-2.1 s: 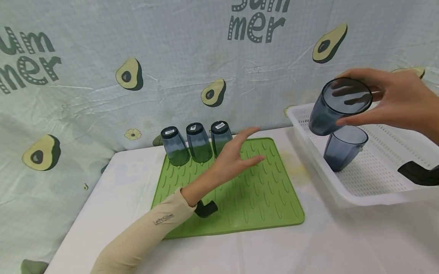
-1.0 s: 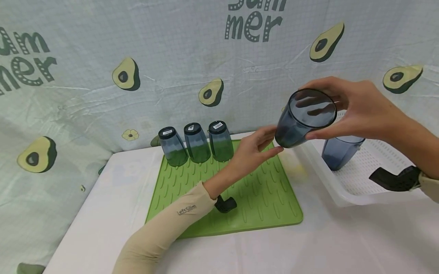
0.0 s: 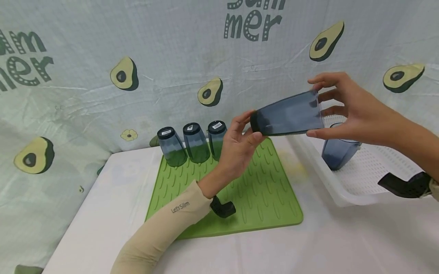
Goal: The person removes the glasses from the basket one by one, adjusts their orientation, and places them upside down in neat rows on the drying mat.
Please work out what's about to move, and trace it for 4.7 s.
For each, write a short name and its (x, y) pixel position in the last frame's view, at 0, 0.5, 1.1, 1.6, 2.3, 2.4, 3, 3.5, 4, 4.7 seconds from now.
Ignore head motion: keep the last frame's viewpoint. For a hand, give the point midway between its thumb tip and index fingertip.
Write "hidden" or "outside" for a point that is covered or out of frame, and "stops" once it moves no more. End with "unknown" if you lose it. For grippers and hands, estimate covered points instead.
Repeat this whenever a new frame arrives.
blue translucent glass: (288, 114) (286, 129) (284, 133) (273, 132) (270, 136) (269, 137) (263, 135) (256, 134) (250, 136) (248, 139)
blue translucent glass: (340, 151) (340, 151) (340, 151) (340, 151) (340, 151) (340, 151) (339, 143) (340, 142) (337, 143) (336, 143)
left hand: (254, 122) (253, 122) (270, 123) (264, 124) (263, 128) (263, 128) (257, 124) (253, 123) stops
right hand: (306, 112) (294, 133) (289, 139) (307, 127) (339, 129) (339, 130) (339, 133) stops

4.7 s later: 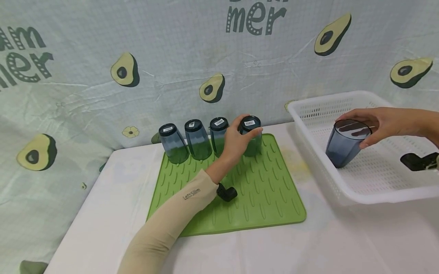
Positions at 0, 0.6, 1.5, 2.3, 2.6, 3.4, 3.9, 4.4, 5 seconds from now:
blue translucent glass: (347, 142) (346, 142) (349, 137) (354, 134) (352, 130) (351, 126) (349, 124) (342, 125) (326, 124)
left hand: (252, 121) (251, 120) (251, 121) (250, 116) (254, 113) (271, 135) (275, 139) (277, 142) (284, 142)
right hand: (345, 133) (342, 133) (342, 127) (350, 123) (348, 120) (349, 115) (348, 110) (344, 117) (332, 120)

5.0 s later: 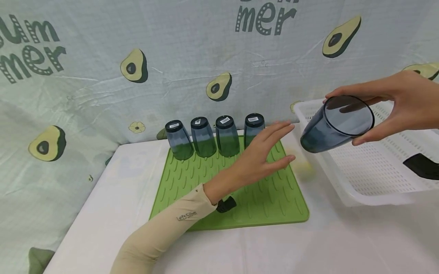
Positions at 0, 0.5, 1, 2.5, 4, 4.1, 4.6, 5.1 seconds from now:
blue translucent glass: (336, 124) (332, 123) (324, 123) (303, 118) (284, 135) (282, 135) (268, 136) (249, 142)
left hand: (290, 142) (295, 144) (288, 143) (262, 117) (274, 129) (274, 129) (265, 131) (247, 136)
right hand: (340, 121) (339, 122) (337, 123) (317, 123) (292, 142) (291, 142) (299, 147) (310, 151)

